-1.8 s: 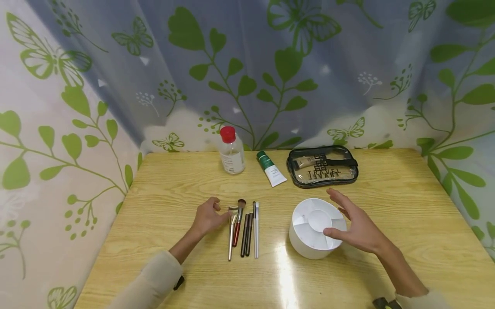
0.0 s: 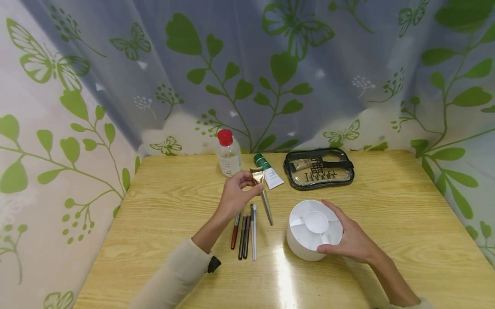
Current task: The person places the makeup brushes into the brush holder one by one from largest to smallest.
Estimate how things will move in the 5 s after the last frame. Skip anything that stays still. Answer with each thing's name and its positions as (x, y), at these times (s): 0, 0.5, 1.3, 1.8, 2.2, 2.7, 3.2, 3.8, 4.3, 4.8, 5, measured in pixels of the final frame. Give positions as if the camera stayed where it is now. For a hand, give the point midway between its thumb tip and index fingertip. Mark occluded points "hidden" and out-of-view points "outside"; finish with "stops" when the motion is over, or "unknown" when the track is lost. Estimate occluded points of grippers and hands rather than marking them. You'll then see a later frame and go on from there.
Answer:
wide flat gold makeup brush: (264, 197) (286, 194) (301, 209) (307, 210) stops
red-handled round makeup brush: (235, 230) (235, 230) (235, 230) (235, 230) (235, 230) (235, 230) (237, 228) (240, 215) (265, 210) (286, 213) (289, 217)
left hand: (260, 182) (279, 180) (296, 199) (293, 196) (259, 189) (240, 207) (237, 215) (243, 199) (260, 193) (279, 197) (285, 201)

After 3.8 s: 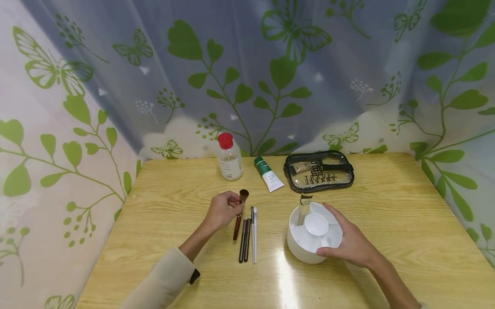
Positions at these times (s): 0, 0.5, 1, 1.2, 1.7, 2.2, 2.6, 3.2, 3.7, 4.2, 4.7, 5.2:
red-handled round makeup brush: (239, 215) (262, 207) (284, 210) (288, 215) (295, 226) (297, 231) (306, 209) stops
slim dark brown makeup brush: (243, 240) (243, 240) (243, 240) (243, 240) (243, 240) (243, 240) (243, 240) (243, 240) (239, 241) (235, 237) (234, 233) (259, 230)
left hand: (243, 201) (260, 195) (279, 199) (284, 203) (294, 218) (294, 225) (288, 225) (253, 216) (245, 224) (243, 224) (243, 219) (262, 213)

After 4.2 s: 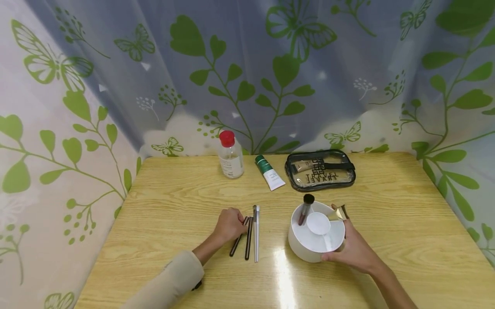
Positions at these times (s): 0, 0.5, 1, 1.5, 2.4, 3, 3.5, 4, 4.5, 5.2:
slim dark brown makeup brush: (239, 236) (238, 232) (263, 229) (284, 219) (297, 231) stops
left hand: (244, 223) (244, 217) (263, 212) (277, 204) (292, 217) (294, 223) (291, 222) (264, 213) (252, 220) (247, 223)

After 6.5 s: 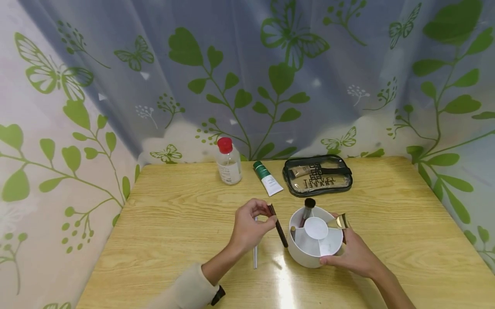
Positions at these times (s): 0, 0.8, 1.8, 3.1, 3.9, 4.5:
slim dark brown makeup brush: (278, 226) (297, 238) (297, 237) (293, 230) stops
thin beige makeup brush with dark tip: (254, 255) (254, 255) (254, 255) (254, 255) (244, 237) (243, 237)
left hand: (272, 211) (287, 226) (295, 235) (253, 219) (247, 224) (248, 219)

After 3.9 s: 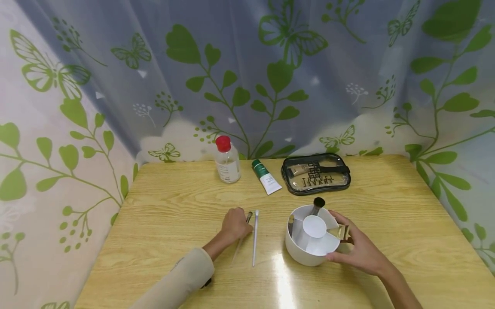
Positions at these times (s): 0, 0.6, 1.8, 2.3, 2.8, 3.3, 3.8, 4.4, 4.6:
thin beige makeup brush with dark tip: (242, 236) (241, 236) (288, 218) (298, 228) (305, 238) (313, 247) (328, 248) stops
left hand: (245, 223) (247, 218) (282, 207) (292, 216) (303, 233) (311, 242) (300, 233) (267, 211) (261, 210)

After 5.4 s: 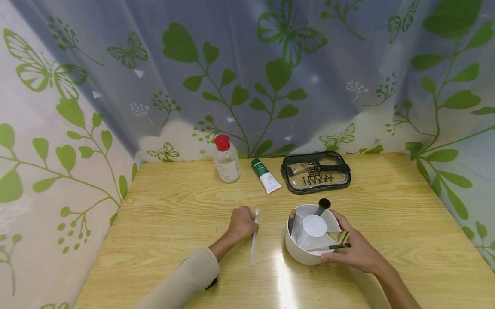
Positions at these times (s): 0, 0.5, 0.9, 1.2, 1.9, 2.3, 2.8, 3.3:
thin white makeup brush: (254, 237) (252, 236) (254, 234) (258, 230) (284, 216) (297, 219) (310, 235) (325, 248)
left hand: (254, 221) (255, 221) (258, 217) (260, 212) (279, 203) (293, 207) (307, 228) (318, 245)

